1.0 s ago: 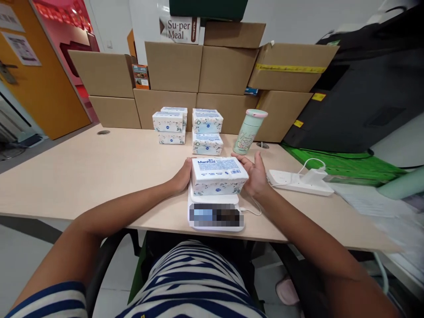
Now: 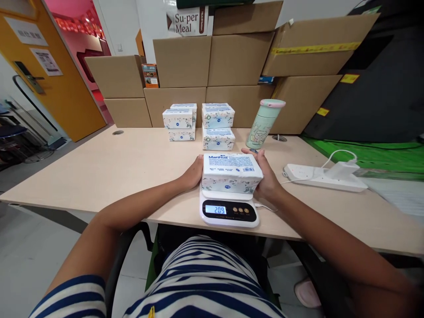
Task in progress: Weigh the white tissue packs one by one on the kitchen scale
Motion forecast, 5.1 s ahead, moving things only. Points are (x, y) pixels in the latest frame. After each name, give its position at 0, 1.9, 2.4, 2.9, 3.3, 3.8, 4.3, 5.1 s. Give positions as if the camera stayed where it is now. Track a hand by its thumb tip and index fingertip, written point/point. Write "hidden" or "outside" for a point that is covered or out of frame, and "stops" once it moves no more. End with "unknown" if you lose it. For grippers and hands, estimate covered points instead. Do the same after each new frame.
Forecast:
right hand: (260, 146)/(241, 150) (270, 142)/(247, 145) (272, 144)/(254, 142) (270, 145)/(249, 144) (263, 148)/(244, 149) (260, 146)/(237, 149) (252, 145)/(233, 152) (250, 147)/(234, 154)

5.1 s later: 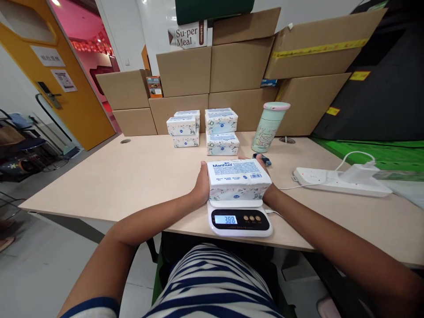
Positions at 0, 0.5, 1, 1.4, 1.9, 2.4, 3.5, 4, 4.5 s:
white Manhua tissue pack: (238, 180) (238, 180) (233, 182) (232, 178) (230, 170) (223, 168) (217, 134) hidden hidden
left hand: (203, 160)/(227, 161) (199, 156)/(212, 153) (216, 192)/(220, 170) (222, 191)/(230, 191) (227, 183)/(202, 151) (222, 187)/(204, 150) (219, 177)/(215, 169) stops
right hand: (256, 150)/(239, 158) (275, 152)/(251, 153) (261, 162)/(250, 161) (239, 187)/(232, 182) (237, 182)/(235, 158) (235, 182)/(222, 153) (225, 142)/(220, 130) unknown

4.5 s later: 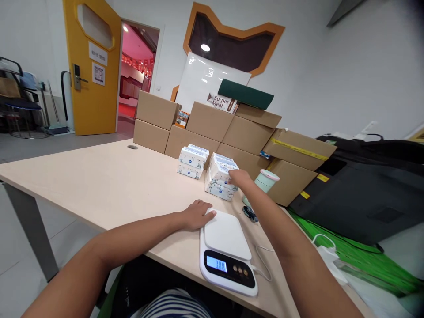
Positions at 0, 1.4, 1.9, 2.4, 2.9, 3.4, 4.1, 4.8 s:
white Manhua tissue pack: (192, 158) (192, 158) (192, 158) (191, 164) (189, 164) (197, 173) (235, 217) (236, 220)
left hand: (217, 212)/(214, 208) (216, 211)/(213, 209) (218, 215)/(215, 213) (201, 192)/(200, 187) (167, 176)/(161, 171) (166, 173)/(160, 170) (180, 178)/(171, 172) unknown

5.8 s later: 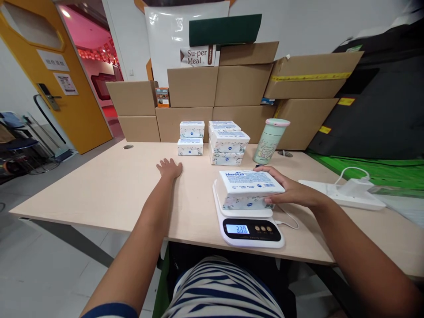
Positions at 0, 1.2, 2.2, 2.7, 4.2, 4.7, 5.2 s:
right hand: (262, 200)/(251, 171) (294, 149)/(290, 147) (290, 153)/(292, 148) (300, 159)/(313, 141) unknown

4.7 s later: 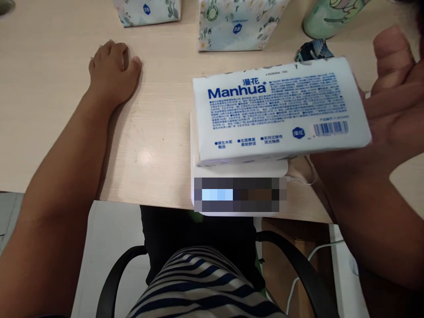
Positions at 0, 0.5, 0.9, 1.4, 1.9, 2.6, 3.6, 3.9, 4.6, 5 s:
white Manhua tissue pack: (278, 112) (278, 112) (251, 126) (214, 59) (219, 55) (241, 35) stops
white Manhua tissue pack: (147, 11) (147, 11) (147, 11) (147, 11) (147, 11) (128, 6) (111, 19) (217, 106) (250, 123) (258, 118)
left hand: (139, 62)/(133, 51) (136, 54)/(127, 49) (229, 178)/(242, 150) (174, 82)/(180, 48) (184, 91)/(184, 60) unknown

